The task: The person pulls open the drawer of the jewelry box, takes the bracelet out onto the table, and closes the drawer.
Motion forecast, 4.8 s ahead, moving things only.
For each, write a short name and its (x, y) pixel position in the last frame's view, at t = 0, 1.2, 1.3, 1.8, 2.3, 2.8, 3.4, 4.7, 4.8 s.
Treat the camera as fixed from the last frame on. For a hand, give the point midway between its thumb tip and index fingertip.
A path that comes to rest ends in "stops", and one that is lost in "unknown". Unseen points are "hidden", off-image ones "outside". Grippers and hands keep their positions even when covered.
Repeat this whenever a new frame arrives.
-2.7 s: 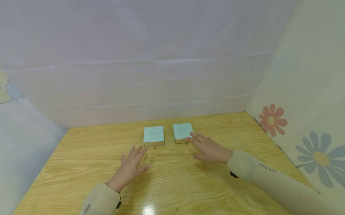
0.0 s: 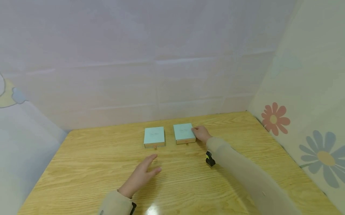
left hand: (163, 162) (171, 155) (172, 153) (176, 151) (180, 150) (184, 148) (188, 146) (192, 143) (192, 142)

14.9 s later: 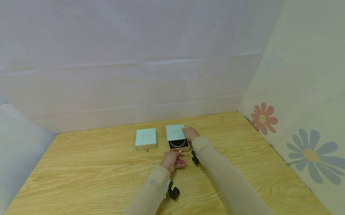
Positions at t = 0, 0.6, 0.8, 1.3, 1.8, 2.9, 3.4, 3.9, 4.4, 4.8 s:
left hand: (186, 153) (187, 154) (187, 154) (186, 154) (187, 155) (188, 145) stops

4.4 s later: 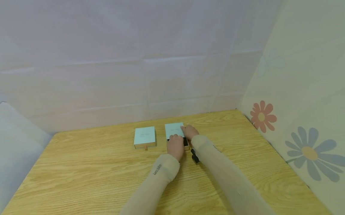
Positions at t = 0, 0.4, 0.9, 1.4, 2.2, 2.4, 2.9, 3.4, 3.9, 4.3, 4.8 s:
pale pink bangle bracelet: hidden hidden (179, 141) (179, 140) (177, 138) (175, 137) (171, 138) (170, 139) (169, 139) (167, 140) (163, 140)
left hand: (184, 143) (185, 144) (185, 146) (186, 144) (180, 139) (178, 136) (170, 134) (168, 135) (165, 136) (162, 136) (158, 137)

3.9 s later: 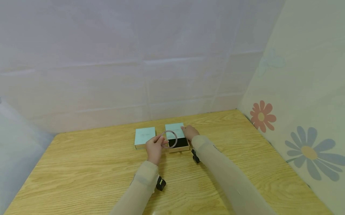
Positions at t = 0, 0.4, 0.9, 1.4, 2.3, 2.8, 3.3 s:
pale pink bangle bracelet: (169, 139) (167, 140) (164, 140) (158, 140) (153, 141) (150, 142) (148, 144)
left hand: (166, 136) (163, 137) (159, 137) (154, 138) (149, 139) (146, 140) (144, 142)

